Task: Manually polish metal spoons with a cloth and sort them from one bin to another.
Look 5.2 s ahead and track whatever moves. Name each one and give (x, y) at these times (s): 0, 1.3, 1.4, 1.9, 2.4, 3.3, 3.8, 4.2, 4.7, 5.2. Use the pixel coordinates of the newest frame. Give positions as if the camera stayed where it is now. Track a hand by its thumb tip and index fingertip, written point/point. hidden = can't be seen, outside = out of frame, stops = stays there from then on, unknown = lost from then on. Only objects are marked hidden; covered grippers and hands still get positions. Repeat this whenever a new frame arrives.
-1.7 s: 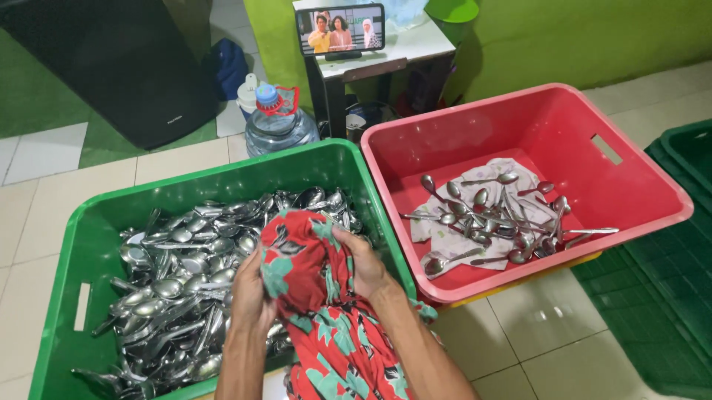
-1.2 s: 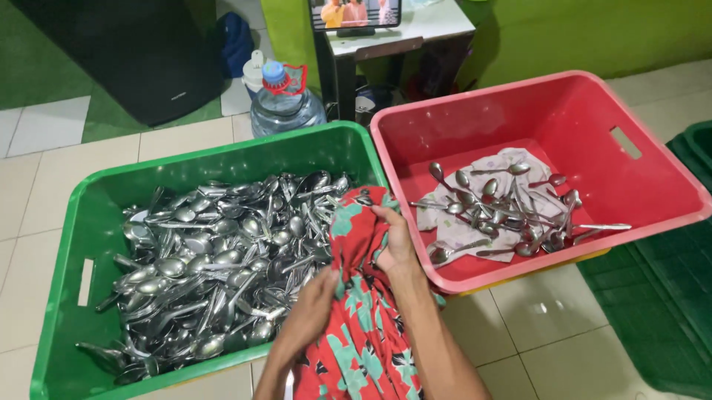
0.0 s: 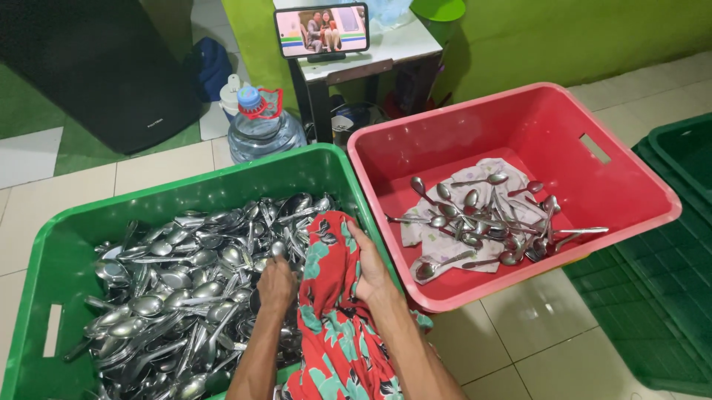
red floral cloth: (336, 309) (347, 341) (349, 339) (350, 342) (350, 345) (353, 341) (352, 340) (344, 338) stops
metal spoon: (278, 256) (253, 288) (249, 287) (236, 291) (229, 280) (277, 292) (275, 288) (276, 282) (273, 285) (278, 288)
left hand: (294, 274)/(280, 263) (245, 291)/(243, 281) (239, 293)/(238, 281) (222, 299)/(220, 284) (263, 283)/(276, 272) (272, 302)/(287, 310) (271, 311)/(284, 316) (262, 299)/(280, 299) (265, 294)/(278, 300) (275, 303)/(281, 301)
right hand: (350, 226)/(334, 231) (288, 276)/(270, 249) (293, 267)/(279, 248) (269, 302)/(276, 287) (275, 297)/(264, 281) (289, 267)/(285, 254) (287, 271)/(293, 264) (303, 252)/(299, 243) (286, 269)/(271, 260) (285, 269)/(276, 263)

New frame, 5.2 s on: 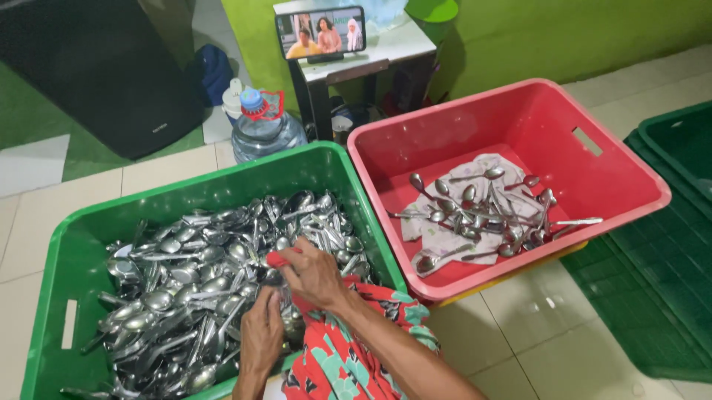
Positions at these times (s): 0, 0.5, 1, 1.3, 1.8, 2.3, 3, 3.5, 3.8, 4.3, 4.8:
red floral cloth: (345, 333) (343, 330) (345, 334) (337, 326) (344, 330) (349, 332) (352, 337) (352, 340) (348, 339) (347, 342) (341, 347)
metal spoon: (278, 284) (274, 281) (279, 281) (282, 274) (279, 293) (262, 285) (249, 280) (238, 276) (248, 272) (215, 281) (235, 263)
left hand: (276, 300)/(281, 297) (264, 299)/(272, 296) (274, 298)/(283, 298) (282, 284)/(294, 286) (264, 252)/(280, 241) (241, 257)/(261, 243) (233, 257)/(247, 250) (210, 266)/(211, 263) (244, 271)/(242, 266) (190, 268)/(192, 267) (219, 255)/(235, 257)
right hand: (284, 266)/(275, 260) (287, 266)/(284, 246) (298, 251)/(292, 245) (285, 257)/(281, 258) (278, 275)/(281, 283) (273, 269)/(260, 255) (267, 300)/(254, 284) (272, 265)/(281, 265) (258, 291)/(265, 282) (271, 310)/(287, 311) (269, 290)/(276, 297)

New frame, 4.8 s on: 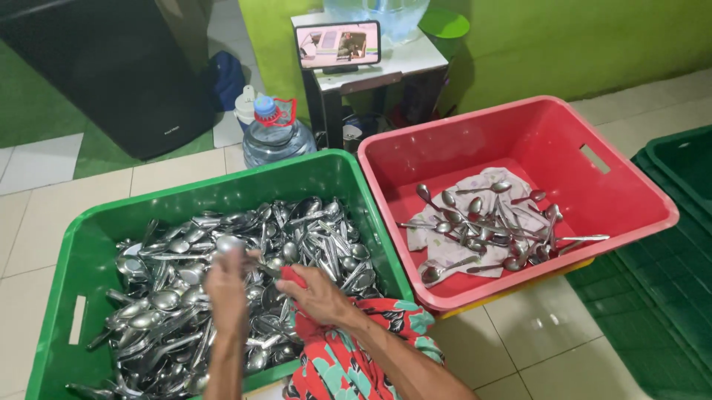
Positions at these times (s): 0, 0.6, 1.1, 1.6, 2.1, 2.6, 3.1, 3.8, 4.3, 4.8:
red floral cloth: (349, 344) (357, 334) (352, 329) (352, 328) (351, 328) (341, 320) (334, 315) (343, 322) (345, 325) (353, 331)
metal spoon: (249, 258) (282, 285) (285, 284) (286, 291) (291, 288) (275, 288) (251, 269) (279, 258) (300, 278) (290, 282)
left hand: (234, 249)/(249, 252) (283, 294)/(292, 306) (269, 297)/(279, 291) (282, 311)/(295, 315) (287, 295)/(302, 309) (255, 283)/(270, 269) (269, 274)/(278, 278) (278, 267)/(287, 271) (300, 285)/(316, 295) (303, 286)/(309, 298)
right hand: (281, 285)/(287, 293) (286, 261)/(287, 255) (308, 246)/(315, 240) (311, 236)/(316, 242) (296, 254)/(304, 276) (316, 250)/(301, 230) (326, 250)/(316, 239) (316, 239)/(294, 240) (324, 248)/(317, 256) (305, 246)/(314, 270)

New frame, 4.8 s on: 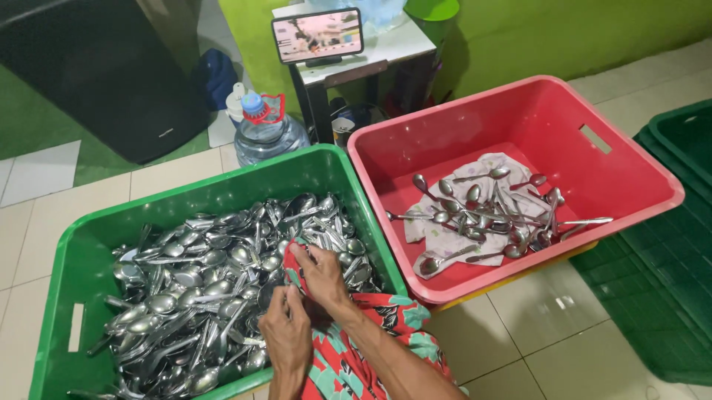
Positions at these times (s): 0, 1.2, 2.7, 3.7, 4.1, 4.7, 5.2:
red floral cloth: (347, 333) (346, 346) (346, 341) (346, 345) (349, 350) (358, 355) (368, 324)
metal spoon: (280, 287) (230, 266) (282, 284) (226, 288) (247, 282) (272, 238) hidden
left hand: (294, 291)/(301, 302) (230, 255)/(229, 236) (288, 296)/(285, 283) (172, 252)/(212, 249) (217, 258)/(226, 254) (274, 237)/(274, 228) (297, 253)/(309, 241)
right hand: (294, 249)/(305, 273) (264, 300)/(269, 313) (279, 265)/(283, 273) (263, 318)/(271, 330) (269, 277)/(272, 297) (273, 325)/(280, 324) (284, 336)/(294, 334)

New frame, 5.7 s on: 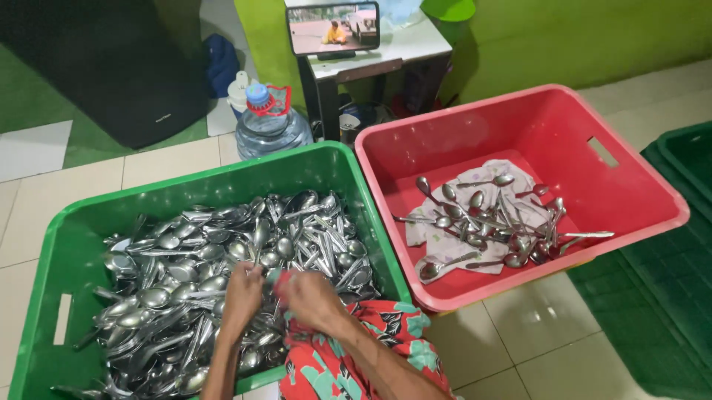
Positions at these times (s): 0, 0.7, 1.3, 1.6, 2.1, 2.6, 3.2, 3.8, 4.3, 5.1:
red floral cloth: (350, 349) (341, 359) (341, 365) (341, 363) (336, 347) (340, 356) (342, 358) (342, 355) (351, 361) (343, 360)
metal spoon: (259, 247) (295, 289) (281, 291) (287, 284) (296, 286) (285, 268) (275, 270) (243, 284) (266, 286) (244, 282)
left hand: (259, 271)/(259, 271) (290, 304)/(290, 306) (280, 296)/(288, 298) (286, 299)/(294, 303) (293, 293)/(311, 307) (287, 293)/(296, 310) (271, 272)/(269, 250) (217, 256)/(244, 249) (255, 266)/(274, 248) (229, 262)/(238, 252)
right hand: (287, 288)/(280, 295) (298, 266)/(303, 269) (287, 282)/(286, 275) (297, 271)/(296, 268) (293, 266)/(292, 255) (284, 275)/(281, 282) (280, 280)/(282, 293) (285, 283)/(274, 280) (268, 300)/(265, 288) (262, 311)/(274, 321)

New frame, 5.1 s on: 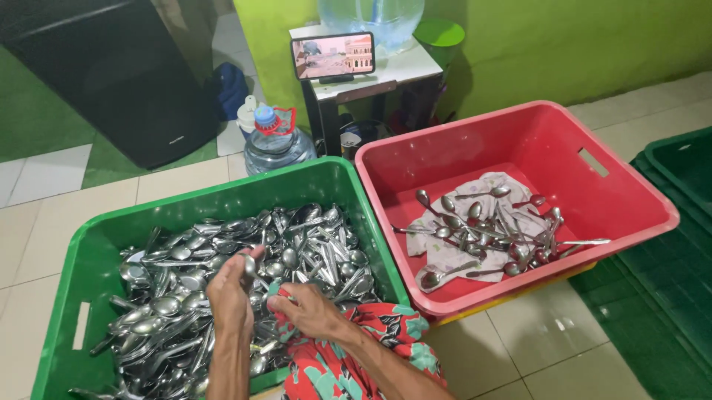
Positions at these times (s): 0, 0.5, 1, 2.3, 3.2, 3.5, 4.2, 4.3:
metal spoon: (254, 278) (242, 251) (296, 291) (284, 274) (224, 310) (258, 286) (236, 295) (229, 291)
left hand: (239, 260)/(247, 251) (241, 271)/(261, 273) (284, 313)/(301, 309) (287, 292)/(298, 297) (175, 262)/(211, 251) (238, 263)/(271, 249) (206, 276)/(220, 272) (192, 276)/(203, 271)
right hand: (271, 304)/(283, 314) (288, 283)/(280, 266) (321, 244)/(317, 242) (314, 253)/(303, 262) (262, 332)/(271, 344) (262, 295)/(250, 272) (265, 313)/(272, 328) (264, 326)/(278, 340)

